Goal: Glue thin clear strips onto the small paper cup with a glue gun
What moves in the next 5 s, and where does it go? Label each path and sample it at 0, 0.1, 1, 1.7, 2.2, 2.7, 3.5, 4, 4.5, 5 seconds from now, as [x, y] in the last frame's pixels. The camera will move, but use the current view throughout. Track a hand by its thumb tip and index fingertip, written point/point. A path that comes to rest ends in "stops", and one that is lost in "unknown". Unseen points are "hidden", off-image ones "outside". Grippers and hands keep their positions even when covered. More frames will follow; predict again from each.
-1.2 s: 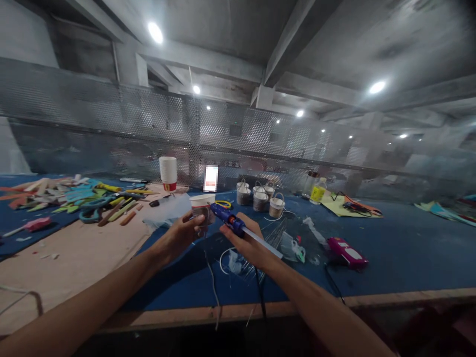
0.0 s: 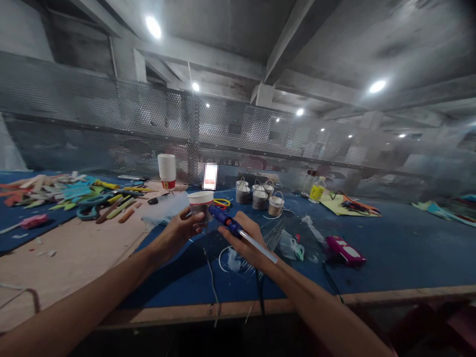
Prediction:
blue glue gun: [227, 221] [227, 221] [228, 220] [232, 219] [235, 217] [238, 214] [242, 209] [241, 213] [240, 214] [232, 222]
right hand: [221, 228]/[232, 236] [220, 228]/[232, 236] [221, 227]/[234, 236] [223, 226]/[234, 235] [225, 225]/[233, 232] [226, 221]/[237, 230] [229, 216]/[228, 220] unknown

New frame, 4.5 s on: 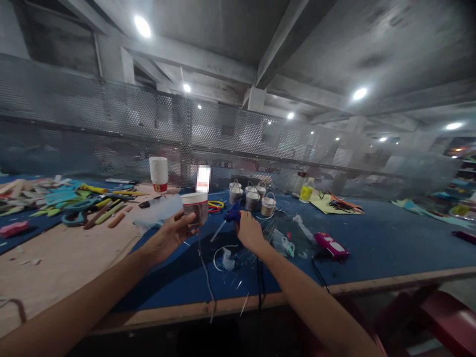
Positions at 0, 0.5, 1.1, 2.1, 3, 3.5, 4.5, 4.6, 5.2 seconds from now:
small paper cup: [195, 208] [196, 207] [200, 209] [203, 212] stops
thin clear strip: [205, 271] [205, 271] [219, 258] stops
left hand: [198, 214]/[201, 209] [203, 217]/[199, 207] [204, 217]/[204, 208] [203, 219]/[209, 210] [203, 219]/[213, 212] [203, 216]/[215, 215] [207, 219]/[213, 212] stops
right hand: [236, 222]/[239, 214] [212, 221]/[213, 219] [216, 209]/[215, 214] [218, 210]/[218, 216] [218, 210]/[219, 217] [219, 210]/[219, 216] [216, 211]/[216, 218] stops

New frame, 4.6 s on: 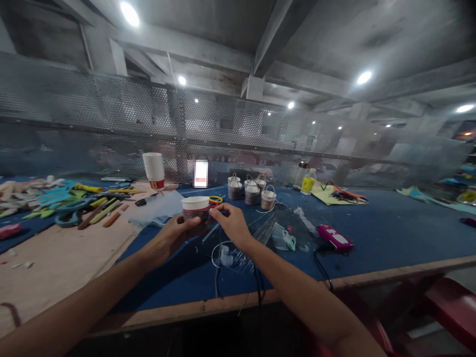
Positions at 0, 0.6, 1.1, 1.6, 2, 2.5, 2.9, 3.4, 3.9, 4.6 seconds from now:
blue glue gun: [220, 220] [220, 220] [220, 220] [220, 220] [220, 220] [220, 220] [228, 215] [232, 210] [236, 195] [220, 214]
thin clear strip: [219, 255] [219, 255] [220, 256] [221, 253] [221, 254] [215, 257] [206, 254] [205, 256] stops
left hand: [205, 217]/[208, 210] [205, 218]/[210, 209] [203, 219]/[211, 208] [201, 217]/[212, 208] [199, 214]/[209, 209] [195, 211]/[203, 208] [192, 210]/[192, 210] [191, 212]/[189, 213] [195, 212]/[197, 207] [197, 216]/[200, 208]
right hand: [210, 208]/[211, 215] [212, 209]/[214, 215] [213, 209]/[215, 215] [215, 206]/[215, 214] [209, 213]/[209, 217] [195, 233]/[199, 235] [231, 221]/[237, 214] [236, 214]/[239, 212] [229, 201]/[229, 209] [217, 222]/[227, 227]

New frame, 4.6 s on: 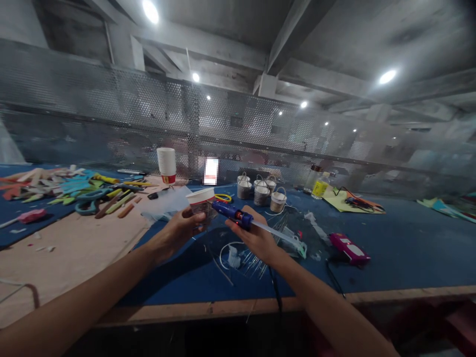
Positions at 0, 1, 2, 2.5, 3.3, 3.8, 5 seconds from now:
right hand: [228, 222]/[238, 228] [228, 224]/[238, 230] [229, 223]/[239, 228] [229, 223]/[238, 227] [231, 219]/[240, 224] [232, 218]/[243, 224] [215, 220]/[217, 212]

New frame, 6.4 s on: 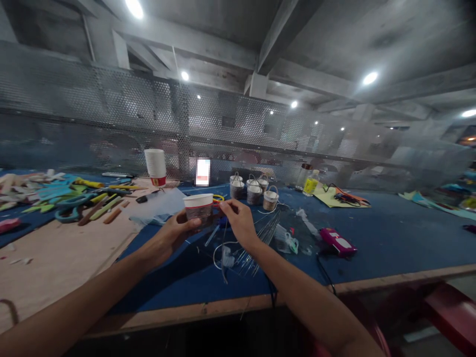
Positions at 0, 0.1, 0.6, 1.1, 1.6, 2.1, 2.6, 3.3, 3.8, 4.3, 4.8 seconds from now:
right hand: [221, 202]/[218, 209] [221, 202]/[218, 209] [221, 203]/[219, 211] [220, 204]/[219, 213] [219, 204]/[220, 214] [218, 205]/[218, 214] [222, 203]/[220, 211] [219, 206]/[217, 213] [214, 210]/[213, 216] stops

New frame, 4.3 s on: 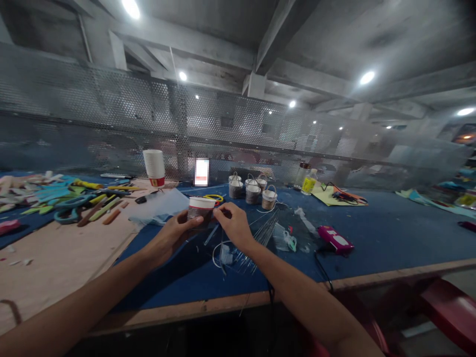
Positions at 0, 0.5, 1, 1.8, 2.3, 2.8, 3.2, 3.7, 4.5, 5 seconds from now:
small paper cup: [201, 210] [202, 211] [202, 210] [198, 207] [192, 205] stops
blue glue gun: [223, 222] [223, 222] [223, 222] [223, 222] [225, 219] [227, 217] [244, 202] [222, 210] [218, 216] [218, 216]
thin clear strip: [222, 240] [222, 241] [222, 242] [218, 246] [206, 242] [205, 251] [204, 246] [200, 242] stops
left hand: [206, 217]/[210, 208] [207, 218]/[210, 210] [205, 218]/[210, 211] [201, 213]/[205, 206] [198, 211]/[197, 209] [198, 215]/[192, 212] [196, 211]/[192, 209] [198, 211]/[197, 204] stops
right hand: [215, 209]/[215, 216] [216, 210]/[217, 217] [216, 209]/[216, 217] [206, 217]/[207, 220] [204, 223]/[209, 224] [229, 225]/[233, 218] [240, 205]/[243, 202] [215, 220]/[222, 222] [213, 224]/[224, 230] [214, 224]/[225, 230]

